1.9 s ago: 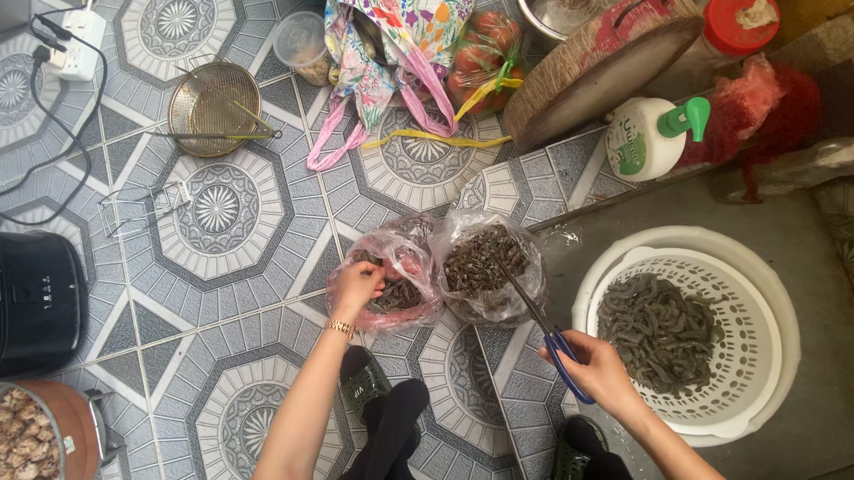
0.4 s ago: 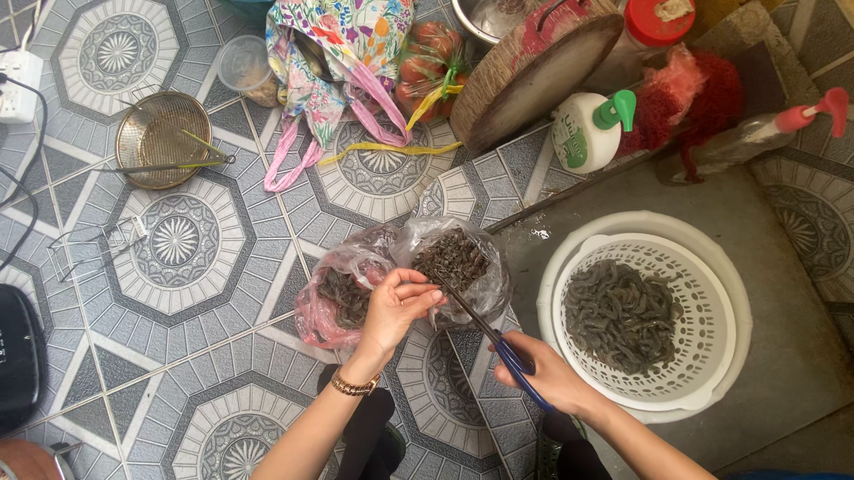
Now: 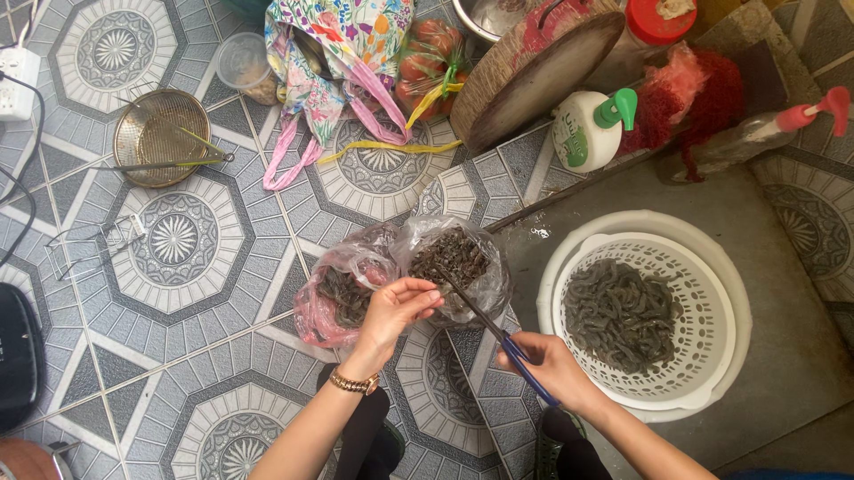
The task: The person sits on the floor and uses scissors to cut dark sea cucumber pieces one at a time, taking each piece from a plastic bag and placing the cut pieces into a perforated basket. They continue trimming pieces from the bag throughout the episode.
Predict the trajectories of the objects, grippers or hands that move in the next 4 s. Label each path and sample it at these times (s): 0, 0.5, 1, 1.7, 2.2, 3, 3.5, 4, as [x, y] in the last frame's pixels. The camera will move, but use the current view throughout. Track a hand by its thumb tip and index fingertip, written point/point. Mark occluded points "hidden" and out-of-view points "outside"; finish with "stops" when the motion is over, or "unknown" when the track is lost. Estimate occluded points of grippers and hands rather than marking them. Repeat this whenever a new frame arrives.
blue-handled scissors: [500, 337] [489, 324] [489, 323] [491, 332] [520, 324] [503, 320] [497, 338] [491, 334]
small dark seafood piece: [442, 291] [427, 293] [424, 288] [426, 291] [460, 279] hidden hidden hidden
small dark seafood piece: hidden hidden hidden hidden hidden [357, 283] [377, 284] [434, 286]
left hand: [431, 294]/[433, 289] [426, 300]/[427, 286] [428, 296]/[424, 285] [427, 297]/[426, 286] [456, 277]/[450, 270] [361, 279]/[355, 281] [377, 294]/[370, 281] [427, 291]/[429, 286]
right hand: [497, 360]/[501, 362] [495, 383]/[510, 318] [493, 382]/[509, 317] [495, 389]/[511, 331] [516, 345]/[525, 343] [505, 345]/[509, 347] [497, 380]/[502, 338] [494, 363]/[496, 359]

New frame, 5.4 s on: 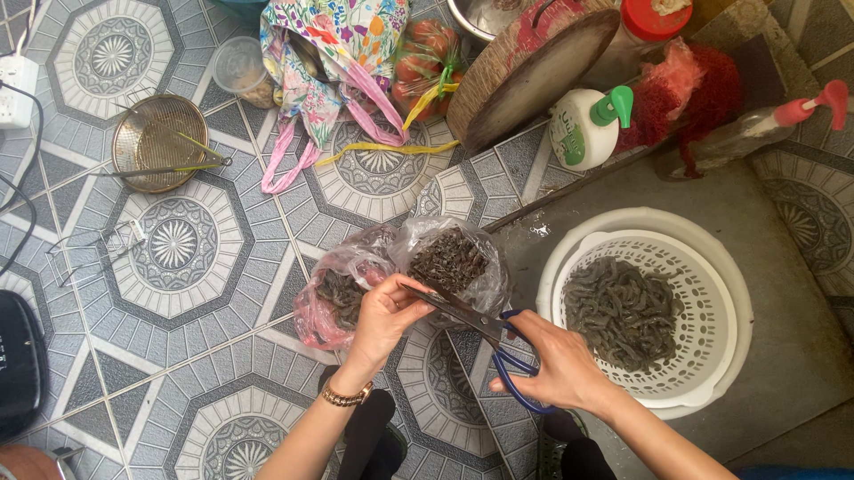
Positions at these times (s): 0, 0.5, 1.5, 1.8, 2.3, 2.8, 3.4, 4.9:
blue-handled scissors: [488, 328] [495, 333] [504, 323] [515, 323] [499, 321] [489, 347] [495, 336] [499, 332]
small dark seafood piece: hidden hidden hidden hidden hidden [369, 284] [428, 287] [433, 292]
left hand: [428, 304]/[424, 291] [432, 298]/[425, 288] [513, 341]/[523, 294] [321, 285]/[319, 281] [353, 293]/[344, 278] [359, 295]/[364, 281] [420, 294]/[424, 283] [430, 298]/[419, 286]
right hand: [493, 388]/[507, 325] [498, 384]/[511, 342] [514, 350]/[512, 339] [518, 342]/[516, 338] [505, 344]/[502, 339] [495, 389]/[489, 352] [496, 361]/[496, 361] [506, 363]/[511, 352]

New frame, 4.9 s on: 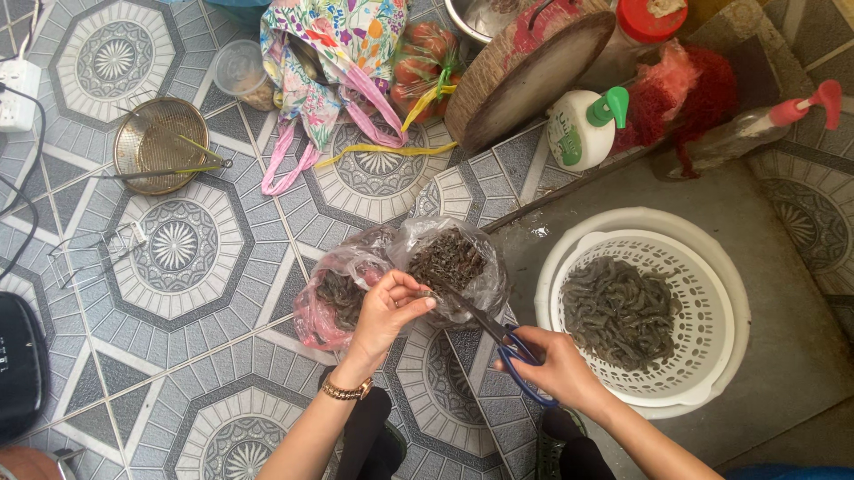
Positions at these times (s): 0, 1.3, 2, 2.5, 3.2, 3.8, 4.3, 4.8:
blue-handled scissors: [496, 333] [502, 315] [500, 320] [472, 338] [489, 324] [488, 324] [477, 338] [490, 324]
small dark seafood piece: hidden hidden [328, 290] [402, 282] hidden hidden hidden hidden
small dark seafood piece: hidden hidden hidden hidden hidden [332, 298] [416, 291] hidden
left hand: [429, 301]/[418, 288] [312, 270]/[322, 262] [328, 293]/[325, 285] [389, 284]/[392, 280] [303, 273]/[314, 284] [336, 298]/[333, 290] [412, 295]/[416, 288] [328, 286]/[332, 289]
right hand: [503, 364]/[509, 353] [513, 336]/[509, 324] [511, 346]/[506, 333] [477, 379]/[472, 347] [492, 350]/[490, 348] [490, 351]/[490, 349] [482, 370]/[479, 355] [496, 345]/[490, 349]

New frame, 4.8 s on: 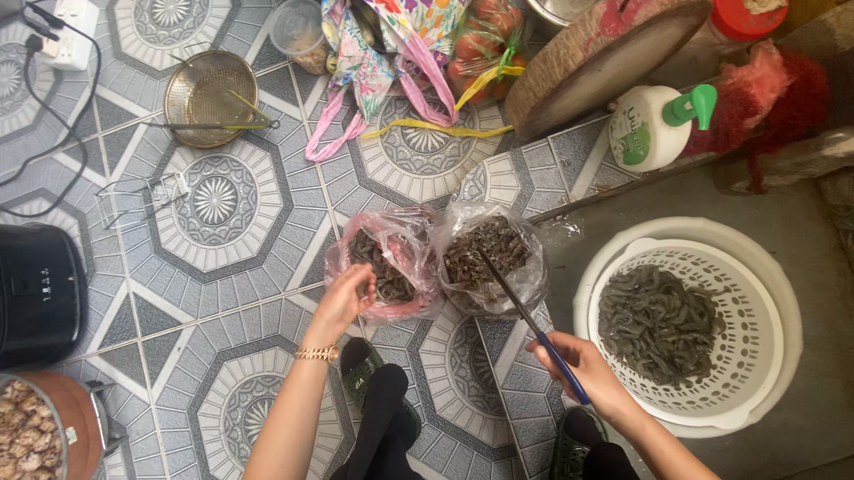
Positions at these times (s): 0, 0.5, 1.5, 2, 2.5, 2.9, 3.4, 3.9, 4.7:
blue-handled scissors: [532, 327] [526, 330] [530, 339] [531, 319] [525, 328] [527, 329] [518, 307] [533, 319] [525, 347]
small dark seafood piece: hidden [387, 282] [477, 280] [468, 286] [460, 281] [462, 280] hidden hidden hidden
left hand: [369, 266]/[372, 270] [392, 288]/[389, 278] [471, 289]/[475, 277] [470, 296]/[474, 287] [466, 289]/[463, 282] [468, 287]/[462, 278] [612, 331]/[612, 265] [373, 283]/[371, 274] [407, 278]/[410, 269]
right hand: [538, 350]/[527, 351] [528, 357]/[523, 354] [533, 372]/[530, 363] [537, 381]/[558, 319] [526, 380]/[542, 337] [530, 371]/[539, 342] [544, 350]/[543, 338] [540, 343]/[535, 337] [524, 386]/[518, 354]

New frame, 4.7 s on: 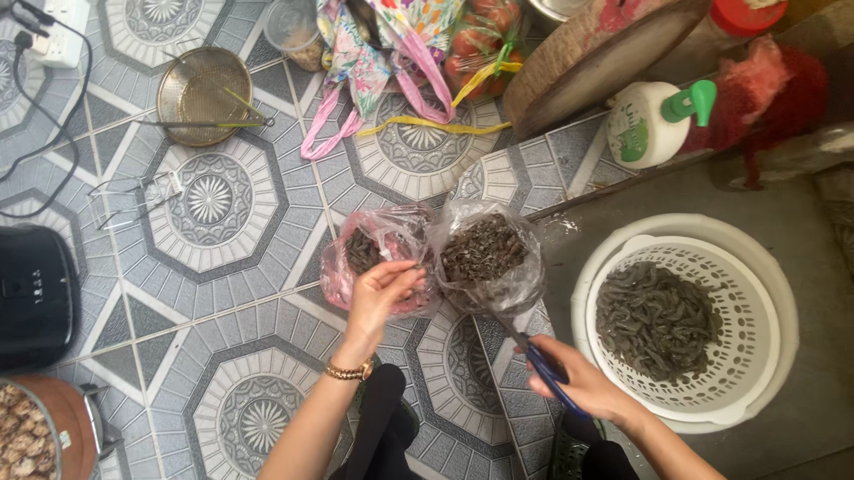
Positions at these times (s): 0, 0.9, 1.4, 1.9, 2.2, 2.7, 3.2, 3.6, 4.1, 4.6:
blue-handled scissors: [526, 345] [526, 331] [539, 336] [533, 324] [524, 322] [535, 330] [522, 339] stops
small dark seafood piece: [419, 267] [460, 284] [468, 283] hidden hidden hidden hidden hidden hidden hidden
small dark seafood piece: hidden hidden hidden hidden hidden [389, 286] [463, 283] [460, 284] hidden hidden
left hand: [408, 278]/[411, 269] [461, 291]/[461, 281] [462, 287]/[456, 278] [369, 277]/[366, 281] [396, 289]/[388, 280] [385, 292]/[385, 282] [454, 287]/[459, 282] [449, 286]/[453, 279] [391, 291]/[386, 284] [391, 288]/[389, 284]
right hand: [526, 384]/[519, 352] [531, 387]/[544, 331] [534, 370]/[540, 351] [531, 357]/[537, 344] [525, 356]/[531, 347] [535, 368]/[541, 353] [523, 382]/[519, 349] [532, 370]/[529, 359] [526, 362]/[526, 353] [526, 370]/[527, 356]

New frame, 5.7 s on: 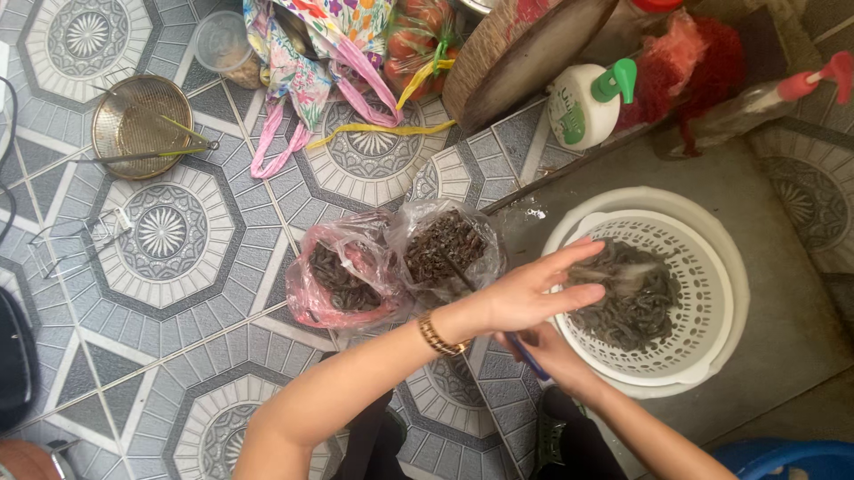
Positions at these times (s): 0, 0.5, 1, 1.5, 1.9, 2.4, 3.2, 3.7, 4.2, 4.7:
blue-handled scissors: [496, 317] [500, 308] [484, 306] [492, 305] [485, 311] [486, 307] [478, 325] [497, 315] [485, 315] [483, 326]
left hand: [580, 286]/[592, 245] [339, 297]/[338, 293] [325, 304]/[324, 287] [323, 317]/[319, 302] [330, 312]/[323, 298] [345, 309]/[333, 296] [408, 292]/[416, 280] [345, 292]/[356, 287] [363, 290]/[346, 291] [351, 297]/[359, 295]
right hand: [500, 337]/[500, 345] [501, 326]/[502, 335] [487, 329]/[488, 335] [500, 331]/[496, 328] [486, 343]/[487, 328] [489, 339]/[490, 329] [491, 365]/[479, 342] [503, 338]/[495, 341] [488, 334]/[485, 340] [487, 359]/[486, 344]

